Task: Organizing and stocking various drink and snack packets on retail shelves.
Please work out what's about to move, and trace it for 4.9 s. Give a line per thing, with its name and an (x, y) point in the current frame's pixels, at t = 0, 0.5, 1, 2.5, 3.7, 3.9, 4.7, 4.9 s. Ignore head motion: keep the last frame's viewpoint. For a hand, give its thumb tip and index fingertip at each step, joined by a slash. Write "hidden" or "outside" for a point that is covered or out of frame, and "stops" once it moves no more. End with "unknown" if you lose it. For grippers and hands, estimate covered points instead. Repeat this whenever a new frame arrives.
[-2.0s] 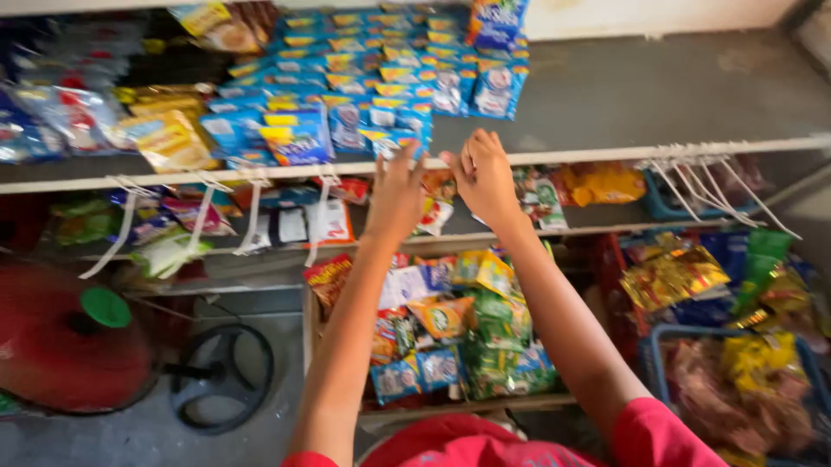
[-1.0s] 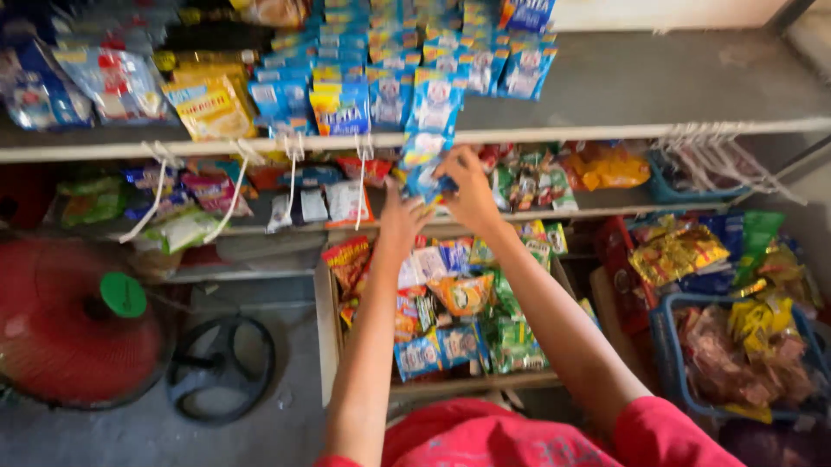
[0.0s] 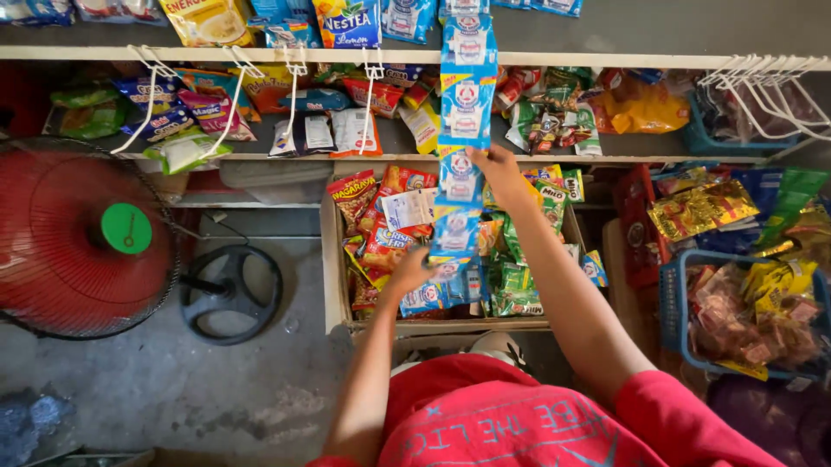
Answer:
blue Bear Brand sachet strip: (464, 143) (445, 244) (449, 260) (445, 268) stops
long blue Bear Brand sachet strips: outside outside outside outside (537, 12) (537, 19) (519, 77) (496, 108)
left hand: (444, 270)/(444, 253) (444, 203)/(425, 182) (460, 236)/(437, 197) (516, 57)/(501, 14) (548, 55)/outside (545, 49)/outside (502, 130)/(490, 95) (463, 224)/(469, 195)
right hand: (469, 150)/(465, 148) (444, 278)/(458, 264) (482, 208)/(477, 191) (490, 12)/outside (567, 1)/outside (583, 20)/outside (556, 71)/(532, 65) (496, 110)/(492, 102)

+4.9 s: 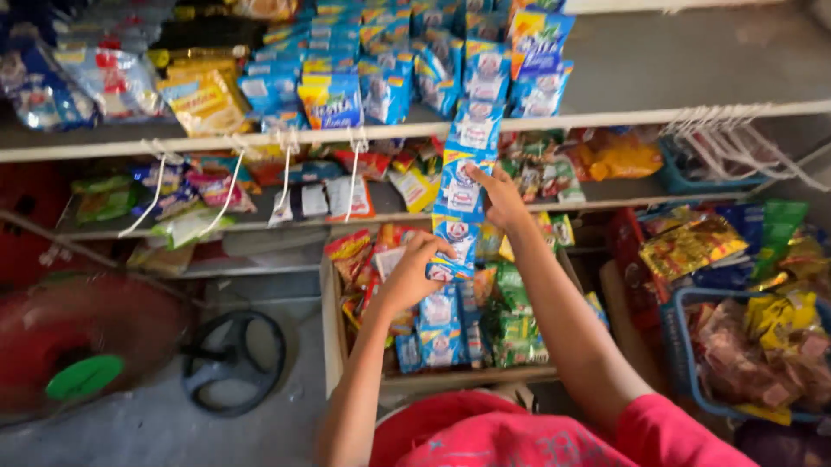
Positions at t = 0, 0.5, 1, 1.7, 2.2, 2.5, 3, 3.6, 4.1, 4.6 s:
long blue Bear Brand sachet strips: (469, 166) (457, 179) (452, 177) (454, 170) (454, 195) (448, 193) (450, 192) (457, 167) (452, 167) (444, 176)
left hand: (445, 281)/(449, 252) (447, 251)/(442, 239) (440, 271)/(439, 261) (435, 260)/(426, 245) (435, 228)/(422, 218) (445, 216)/(443, 212) (445, 229)/(445, 225) (429, 225)/(428, 219) (453, 208)/(446, 209) (437, 233)/(436, 233)
right hand: (470, 167)/(466, 160) (448, 272)/(442, 258) (470, 231)/(462, 247) (459, 208)/(458, 201) (460, 220)/(463, 218) (454, 268)/(453, 266) (482, 119)/(474, 127) (468, 167)/(466, 174) (462, 218)/(458, 222) (464, 131)/(456, 135)

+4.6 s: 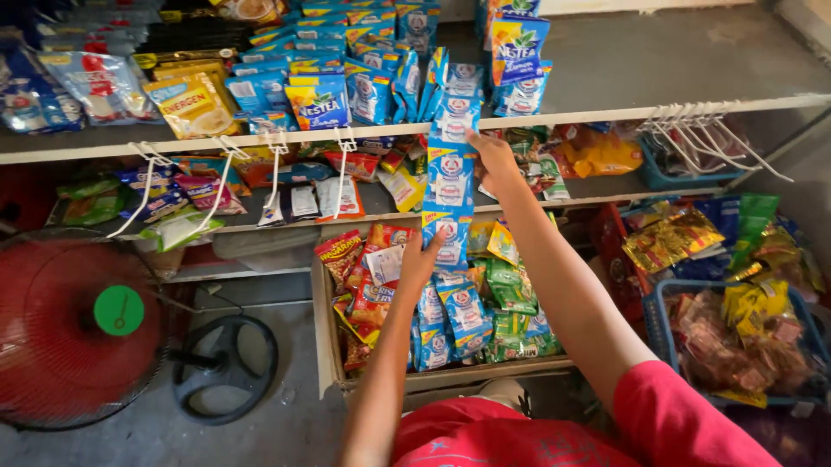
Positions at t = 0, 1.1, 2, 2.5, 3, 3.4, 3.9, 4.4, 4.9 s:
long blue Bear Brand sachet strips: (449, 175) (442, 215) (418, 237) (383, 263) (401, 266) (409, 260) (413, 271) (419, 267) (422, 266)
left hand: (443, 232)/(442, 233) (459, 181)/(447, 150) (438, 251)/(423, 224) (421, 214)/(409, 199) (407, 207)/(399, 204) (436, 246)/(423, 230) (394, 321)/(390, 292) (426, 355)/(420, 314) (426, 345)/(422, 308)
right hand: (469, 130)/(461, 134) (456, 242)/(454, 241) unknown

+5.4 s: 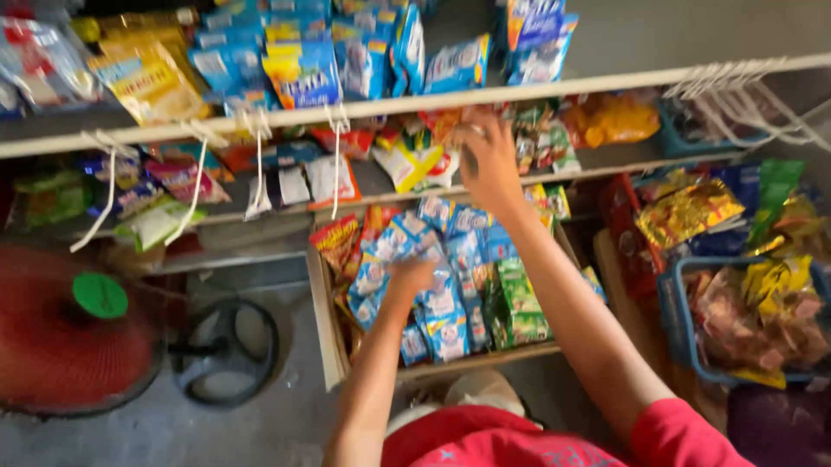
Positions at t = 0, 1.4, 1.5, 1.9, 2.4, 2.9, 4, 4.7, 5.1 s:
blue Bear Brand sachet strip: (439, 64) (439, 54) (437, 51) (439, 58) (438, 101) (438, 191) (436, 217) (450, 225) (450, 225)
left hand: (443, 262)/(437, 249) (444, 145)/(434, 76) (446, 160)/(429, 83) (436, 162)/(430, 95) (417, 89)/(432, 85) (444, 201)/(409, 144) (421, 288)/(404, 251) (445, 136)/(422, 83) (418, 139)/(398, 84)
right hand: (466, 151)/(453, 133) (451, 79)/(460, 41) (454, 78)/(462, 41) (458, 84)/(466, 49) (456, 125)/(467, 94) (459, 144)/(434, 151) (479, 263)/(481, 218) (428, 75)/(403, 29) (361, 57)/outside

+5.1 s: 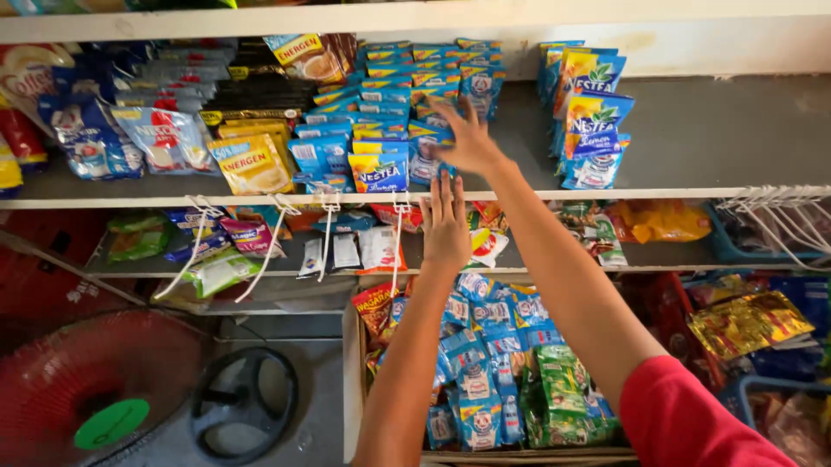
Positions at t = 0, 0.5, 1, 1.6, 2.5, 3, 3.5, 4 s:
blue Bear Brand sachet strip: (430, 147) (440, 150) (456, 194) (472, 292) (474, 304) (476, 307) (484, 312) (503, 318)
left hand: (466, 224)/(454, 177) (456, 235)/(450, 184) (432, 212)/(417, 202) (390, 287)/(378, 280) (445, 355)/(424, 308) (447, 353)/(428, 308) (477, 329)/(460, 294) (559, 199)/(547, 186)
right hand: (425, 152)/(430, 104) (437, 154)/(453, 122) (470, 238)/(480, 219) (580, 305)/(577, 290) (497, 327)/(510, 290) (498, 331)/(512, 297) (525, 297)/(517, 283) (591, 137)/(579, 123)

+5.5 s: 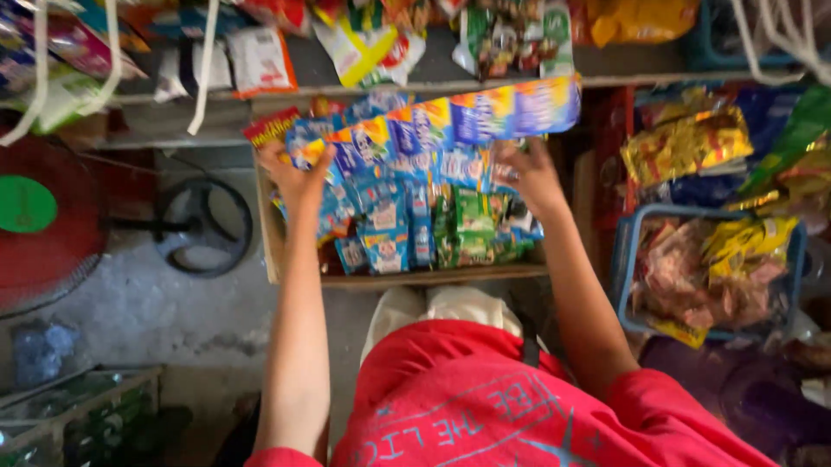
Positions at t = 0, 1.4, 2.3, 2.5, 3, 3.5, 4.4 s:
Nestea lemon sachet strip: (428, 127) (420, 127) (448, 128) stops
blue Bear Brand sachet strip: outside outside outside outside outside outside (423, 35)
left hand: (334, 151)/(284, 146) (401, 207)/(363, 173) (446, 25)/outside outside outside (425, 67)/(433, 41) (407, 164)/(401, 117)
right hand: (512, 170)/(519, 136) (424, 185)/(425, 142) outside outside outside (517, 19)/(488, 17) (481, 66)/(452, 59)

